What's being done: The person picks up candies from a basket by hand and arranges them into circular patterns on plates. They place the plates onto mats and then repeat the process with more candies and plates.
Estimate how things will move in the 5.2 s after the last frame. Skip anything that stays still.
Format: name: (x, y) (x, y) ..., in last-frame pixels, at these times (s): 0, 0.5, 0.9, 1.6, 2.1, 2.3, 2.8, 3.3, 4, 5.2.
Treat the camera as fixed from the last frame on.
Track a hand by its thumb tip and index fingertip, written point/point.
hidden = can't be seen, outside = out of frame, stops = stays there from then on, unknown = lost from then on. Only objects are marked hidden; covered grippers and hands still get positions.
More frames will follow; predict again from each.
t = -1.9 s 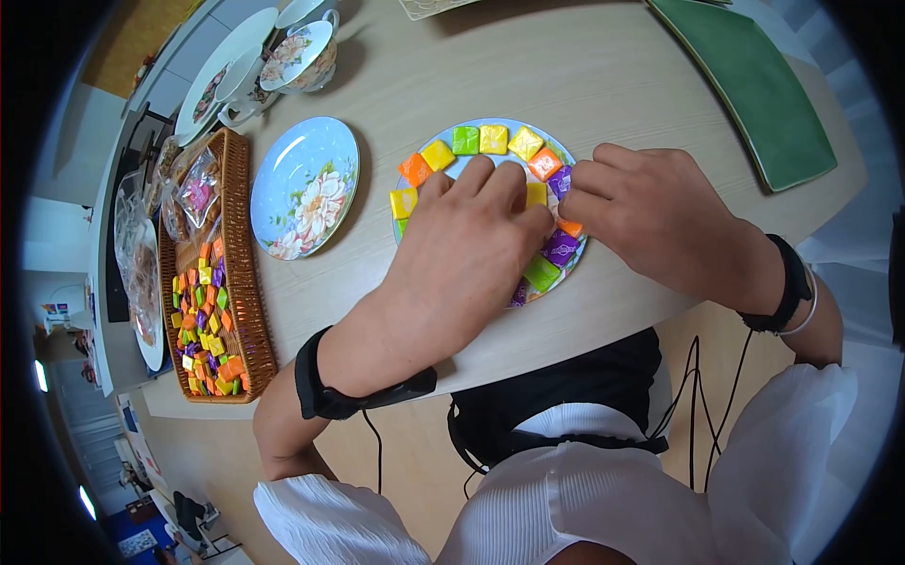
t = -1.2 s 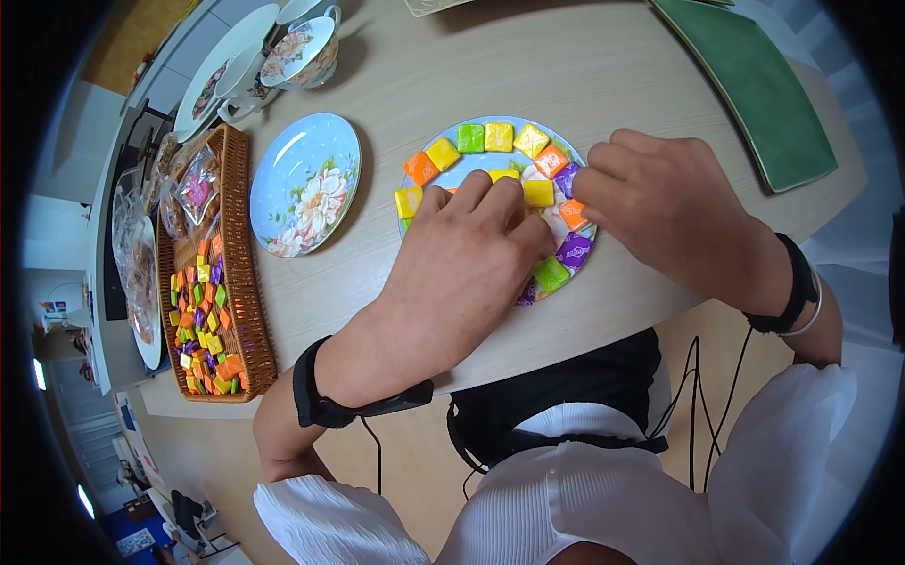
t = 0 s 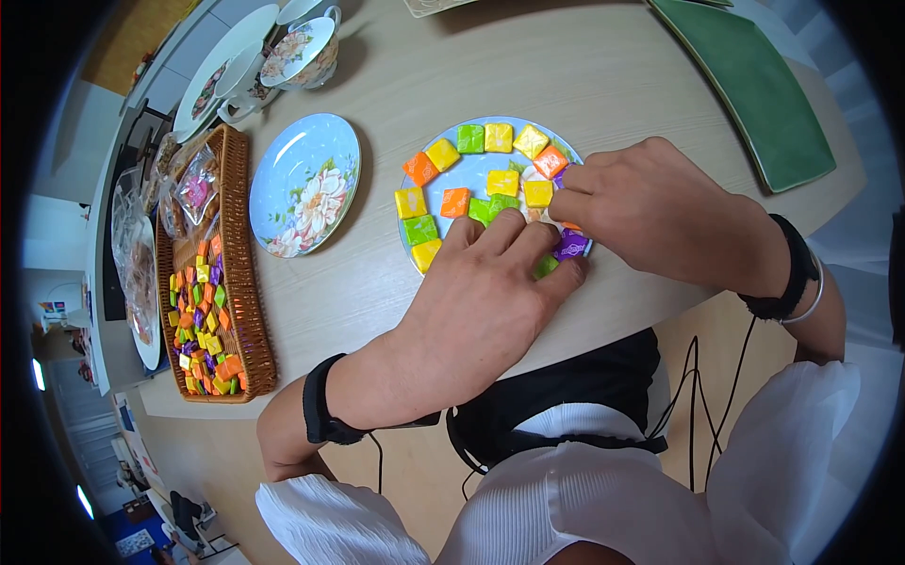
orange wrapped candy: (455, 202) (454, 204) (459, 202) (468, 198) (486, 209) (486, 210) (482, 213) stops
left hand: (539, 297)/(573, 261) (441, 220)/(456, 194) (441, 215)/(449, 197) (447, 214)/(454, 185) (471, 229)/(477, 191) (472, 236)/(481, 181) (502, 243)/(508, 182) (286, 210)/(285, 187) (219, 335)/(196, 315) (548, 196)/(567, 165)
right hand: (598, 223)/(585, 220) (579, 178)/(558, 167) (554, 206)/(532, 191) (519, 170)/(503, 156) (533, 183)/(511, 164) (553, 176)/(537, 155) (655, 252)/(645, 227) (691, 239)/(686, 232) (686, 248)/(685, 246) (683, 251)/(685, 249)

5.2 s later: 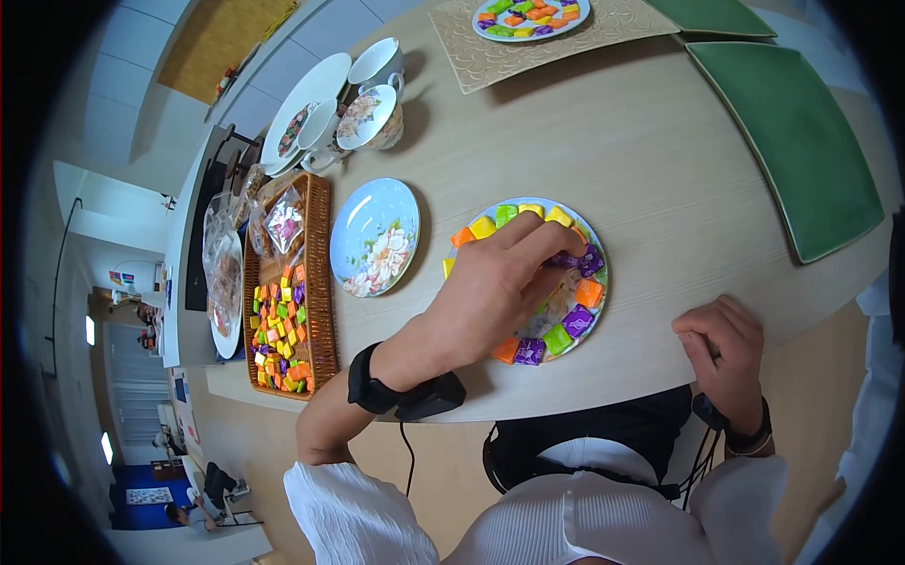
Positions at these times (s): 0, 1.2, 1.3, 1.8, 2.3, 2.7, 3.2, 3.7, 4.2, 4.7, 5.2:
blue floral plate: (526, 280) (526, 280) (526, 280) (526, 280) (525, 279) (534, 266) (527, 283) (527, 281) (587, 119) outside outside
orange wrapped candy: (588, 292) (588, 292) (588, 292) (588, 292) (589, 289) (601, 279) (589, 296) (590, 294) (660, 148) hidden hidden
purple wrapped candy: (577, 321) (577, 321) (577, 321) (577, 321) (579, 316) (592, 307) (583, 325) (582, 321) (645, 171) hidden hidden
orange wrapped candy: (501, 288) (501, 288) (501, 288) (501, 288) (497, 288) (503, 278) (491, 299) (491, 296) (546, 107) hidden hidden
yellow wrapped candy: (519, 269) (519, 269) (519, 269) (519, 269) (512, 264) (518, 253) (503, 275) (503, 272) (574, 92) hidden hidden
purple wrapped candy: (563, 260) (531, 277) (532, 279) (531, 285) (518, 288) (520, 281) (496, 306) (494, 302) (581, 113) hidden hidden
left hand: (555, 280)/(570, 256) (520, 319)/(534, 254) (524, 322)/(540, 258) (467, 332)/(457, 260) (426, 345)/(429, 294) (436, 318)/(433, 265) (457, 294)/(457, 236) (442, 312)/(439, 259) (442, 363)/(458, 321) (443, 365)/(451, 335) (445, 363)/(448, 334)
right hand: (689, 329)/(686, 329) (688, 330)/(686, 328) (688, 330)/(686, 328) (686, 325)/(677, 310) (583, 223)/(576, 230) (589, 214)/(582, 219) (588, 221)/(582, 225) (585, 222)/(573, 224) (654, 94)/(637, 97) outside/(714, 4) (735, 13)/(737, 19)

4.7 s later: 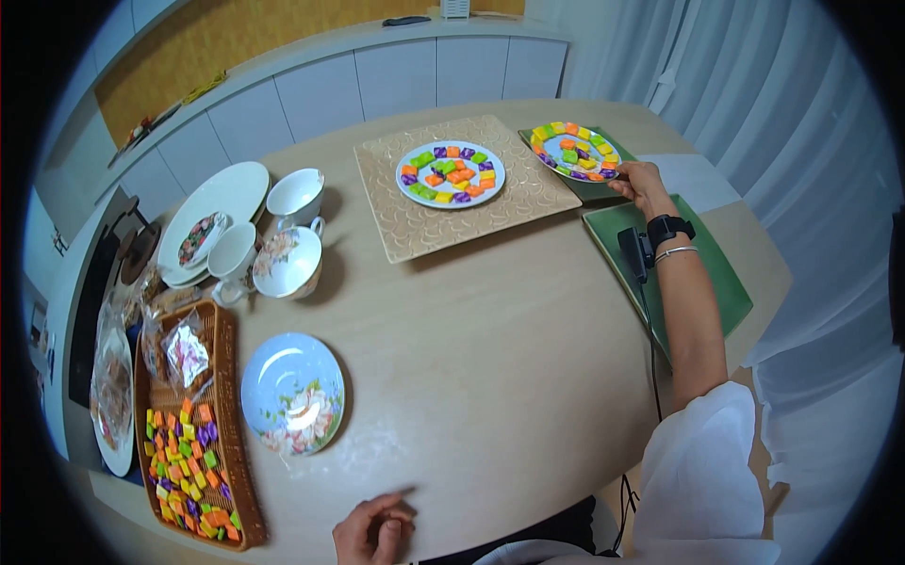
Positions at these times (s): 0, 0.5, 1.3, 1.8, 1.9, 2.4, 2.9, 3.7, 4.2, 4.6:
blue floral plate: (575, 151) (592, 159) stops
handful of wrapped candies: hidden hidden hidden hidden hidden (181, 469) (192, 464) (153, 389) (306, 405) (311, 399)
left hand: (397, 517)/(397, 491) (395, 514)/(390, 489) (396, 521)/(399, 504) (393, 537)/(395, 522) (363, 552)/(363, 539) (199, 452)/(169, 417) (212, 463)/(191, 436) (175, 403)/(166, 382) (297, 370)/(279, 340) (287, 354)/(277, 338)
right hand: (617, 166)/(613, 169) (627, 171)/(626, 175) (628, 172)/(623, 172) (630, 382)/(607, 353) (588, 499)/(572, 482) (565, 483)/(550, 476) (558, 478)/(551, 472) (560, 481)/(557, 476) (558, 481)/(554, 479) (565, 493)/(543, 473)

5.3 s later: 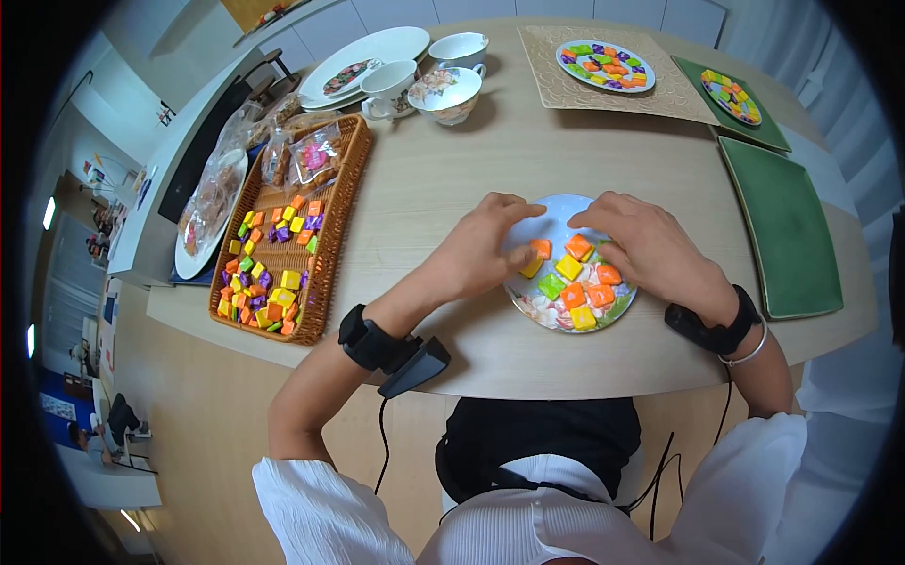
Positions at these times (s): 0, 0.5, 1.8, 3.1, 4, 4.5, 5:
orange wrapped candy: (578, 247) (576, 228) (573, 205) stops
yellow wrapped candy: (530, 266) (529, 260) (538, 235) stops
green wrapped candy: (552, 285) (553, 264) stops
yellow wrapped candy: (568, 267) (592, 244) stops
orange wrapped candy: (608, 274) (610, 273) (611, 254) stops
orange wrapped candy: (573, 297) (570, 298) (570, 298) (587, 287) (591, 295) (584, 296) (581, 283)
left hand: (528, 250)/(537, 211) (523, 271)/(523, 236) (529, 233)/(543, 216) (576, 316)/(583, 277) (571, 315)/(573, 276) (570, 316)/(578, 278) (568, 316)/(570, 279)
right hand: (605, 249)/(586, 230) (591, 225)/(583, 211) (623, 246)/(616, 240) (618, 315)/(601, 276) (652, 270)/(639, 246) (627, 306)/(604, 276) (610, 303)/(594, 273)

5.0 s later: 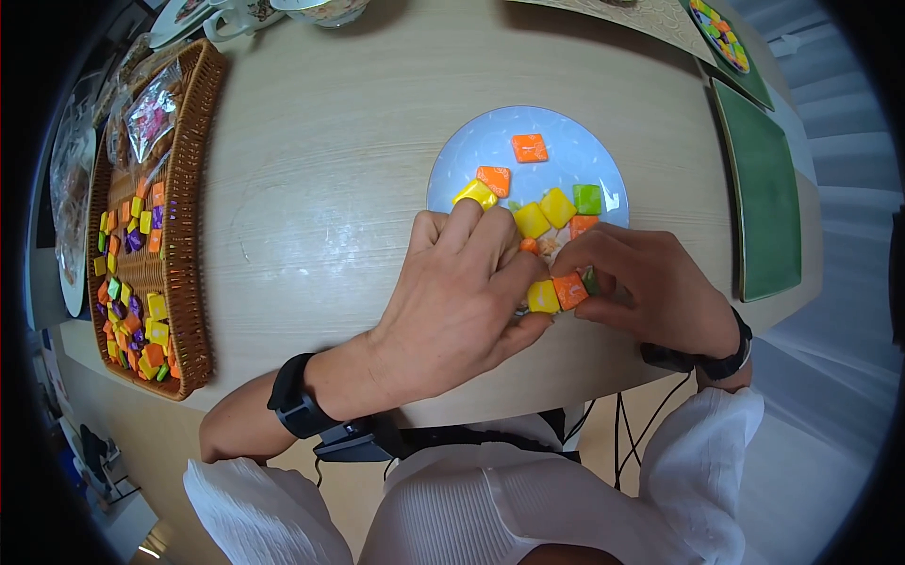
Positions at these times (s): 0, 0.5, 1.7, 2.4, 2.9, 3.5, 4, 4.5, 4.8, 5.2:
green wrapped candy: (587, 199) (587, 199) (588, 205) (588, 278) (596, 267) stops
orange wrapped candy: (583, 226) (591, 250) (610, 241) (610, 241) (610, 241) (610, 241) (610, 234) (604, 245) (609, 239) (609, 239)
orange wrapped candy: (529, 246) (524, 265) (509, 288) stops
left hand: (526, 324)/(530, 276) (505, 281)/(519, 249) (495, 306)/(494, 267) (500, 305)/(487, 272) (499, 306)/(487, 269) (501, 305)/(486, 267) (504, 309)/(497, 271) (508, 313)/(516, 280) (502, 306)/(505, 276) (515, 315)/(505, 276)
right hand: (585, 308)/(568, 270) (610, 263)/(594, 239) (616, 210)/(601, 190) (609, 280)/(578, 259) (611, 273)/(589, 249) (560, 305)/(557, 285) (646, 232)/(626, 225) (639, 246)/(612, 237) (635, 237)/(611, 222) (584, 221)/(554, 201)

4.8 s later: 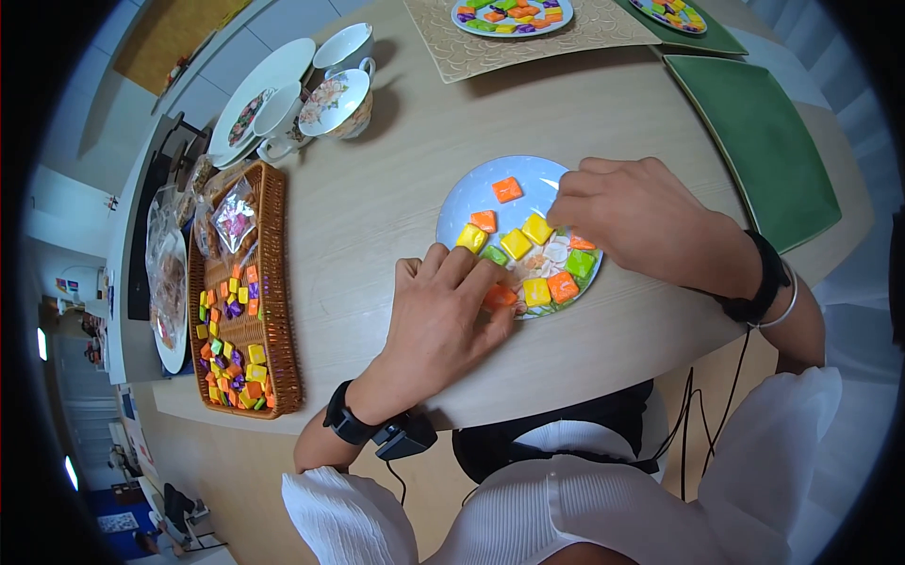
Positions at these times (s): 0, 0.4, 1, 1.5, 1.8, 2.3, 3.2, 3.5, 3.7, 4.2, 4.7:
orange wrapped candy: (508, 189) (508, 189) (508, 189) (508, 189) (508, 189) (508, 189) (508, 189) (507, 185) (507, 186) (520, 184) (548, 199)
yellow wrapped candy: (471, 239) (471, 239) (471, 239) (471, 239) (471, 239) (471, 239) (466, 245) (468, 233) (469, 233) (470, 218) (473, 216)
green wrapped candy: (493, 256) (493, 256) (491, 259) (483, 265) (485, 267) (484, 268) (470, 271) (471, 271) (472, 271) (461, 258) (458, 260)
yellow wrapped candy: (516, 244) (516, 244) (516, 244) (516, 244) (516, 244) (510, 250) (567, 186) (567, 188) (560, 186) (570, 201) (553, 180)
yellow wrapped candy: (537, 229) (535, 236) (565, 206) (569, 205) (575, 208) (576, 208) (577, 209) (577, 209) (577, 208) (586, 223) (589, 238)
green wrapped candy: (580, 263) (580, 263) (580, 263) (580, 263) (580, 263) (580, 263) (580, 263) (579, 262) (579, 261) (570, 274) (564, 288)
orange wrapped candy: (581, 242) (581, 242) (581, 242) (581, 242) (581, 242) (581, 242) (581, 242) (582, 238) (582, 237) (581, 254) (580, 270)
orange wrapped candy: (563, 287) (563, 287) (563, 287) (563, 287) (563, 287) (563, 287) (563, 287) (563, 284) (563, 284) (547, 291) (540, 300)
orange wrapped candy: (499, 297) (505, 298) (507, 299) (507, 299) (507, 299) (507, 299) (507, 299) (508, 296) (508, 296) (491, 289) (482, 292)
left hand: (503, 312)/(498, 287) (517, 318)/(501, 288) (471, 275)/(488, 244) (472, 279)/(483, 253) (483, 287)/(482, 254) (487, 284)/(482, 253) (461, 276)/(467, 246) (441, 255)/(433, 224) (442, 252)/(436, 212) (433, 227)/(444, 196) (438, 228)/(448, 209)
right hand: (593, 227)/(568, 222) (552, 229)/(524, 222) (576, 195)/(561, 188) (581, 189)/(584, 187) (587, 206)/(593, 192) (526, 239)/(518, 233) (578, 174)/(558, 174) (573, 182)/(561, 171) (566, 180)/(556, 171) (579, 188)/(563, 183) (559, 177)/(539, 174)

